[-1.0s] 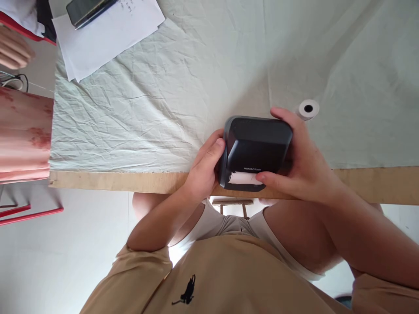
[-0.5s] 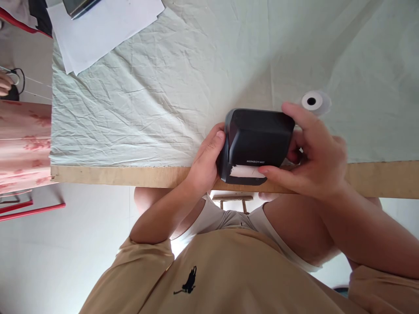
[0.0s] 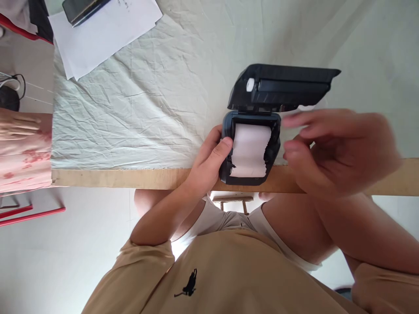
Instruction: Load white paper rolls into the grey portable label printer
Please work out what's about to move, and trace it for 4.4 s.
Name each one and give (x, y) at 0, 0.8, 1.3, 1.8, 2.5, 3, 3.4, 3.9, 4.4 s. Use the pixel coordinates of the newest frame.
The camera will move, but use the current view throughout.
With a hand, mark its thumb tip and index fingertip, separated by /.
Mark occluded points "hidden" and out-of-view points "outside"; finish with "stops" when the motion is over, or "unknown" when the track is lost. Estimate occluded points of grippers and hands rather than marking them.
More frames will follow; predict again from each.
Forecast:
thin white paper roll with wide black core: (251, 144) hidden hidden (355, 91) stops
thick white paper roll with small core: (302, 106) (302, 106) (302, 106) (302, 106) (301, 120) (300, 117) (284, 124) (252, 139) (237, 147)
left hand: (229, 132)/(237, 132) (232, 132)/(234, 117) (233, 132)/(236, 117) (234, 133)/(236, 118) (236, 133)/(239, 116) (233, 138)/(238, 117) (239, 146)/(235, 117) (246, 145)/(236, 116) (243, 146)/(239, 114)

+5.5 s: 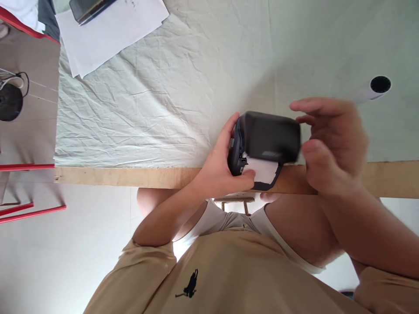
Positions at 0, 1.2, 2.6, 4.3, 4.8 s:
thick white paper roll with small core: (261, 168) hidden (267, 150) (402, 91) (406, 87)
left hand: (262, 173)/(236, 110) (233, 131)/(249, 120) (255, 130)/(252, 132) (259, 128)/(255, 128) (260, 129)/(255, 128)
right hand: (295, 144)/(287, 106) (262, 162)/(269, 112) (315, 145)/(308, 116) (337, 96)/(355, 98) unknown

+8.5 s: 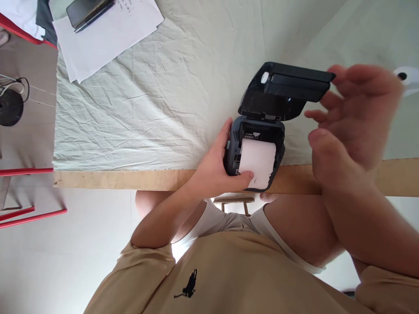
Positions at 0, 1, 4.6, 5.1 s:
thin white paper roll with wide black core: (258, 154) hidden (315, 102) (315, 102)
thick white paper roll with small core: (406, 80) (406, 80) hidden (352, 93)
right hand: (309, 132)/(322, 75) (258, 163)/(260, 118) unknown

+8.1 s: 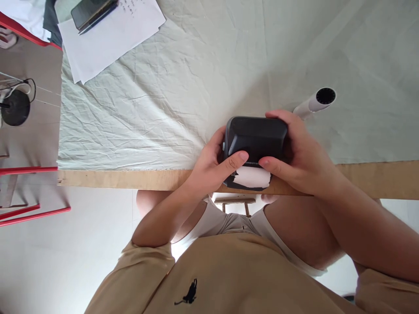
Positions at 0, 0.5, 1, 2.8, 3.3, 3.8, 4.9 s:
thin white paper roll with wide black core: (316, 102) (316, 102) (316, 102) (316, 102) (316, 102) (316, 102) (313, 116)
left hand: (254, 155)/(247, 131) (235, 128)/(248, 125) (230, 121)/(247, 125) (242, 134)/(253, 129) (242, 134)/(253, 131) (241, 134)/(252, 130) (240, 135)/(235, 112)
right hand: (256, 157)/(258, 119) (263, 158)/(261, 113) (255, 168)/(263, 110) unknown

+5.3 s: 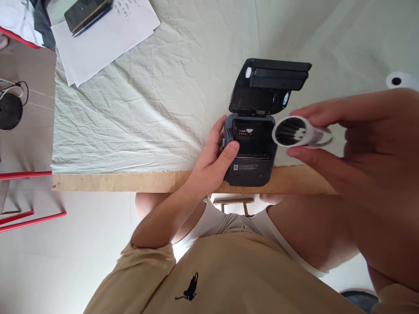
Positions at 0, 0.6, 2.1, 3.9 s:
thin white paper roll with wide black core: hidden (252, 136) hidden (249, 153)
left hand: (237, 134)/(232, 113) (237, 140)/(231, 117) (250, 145)/(240, 132) (240, 143)/(239, 139)
right hand: (283, 136)/(287, 124) (259, 140)/(251, 147) (253, 154)/(250, 115) (279, 146)/(279, 138)

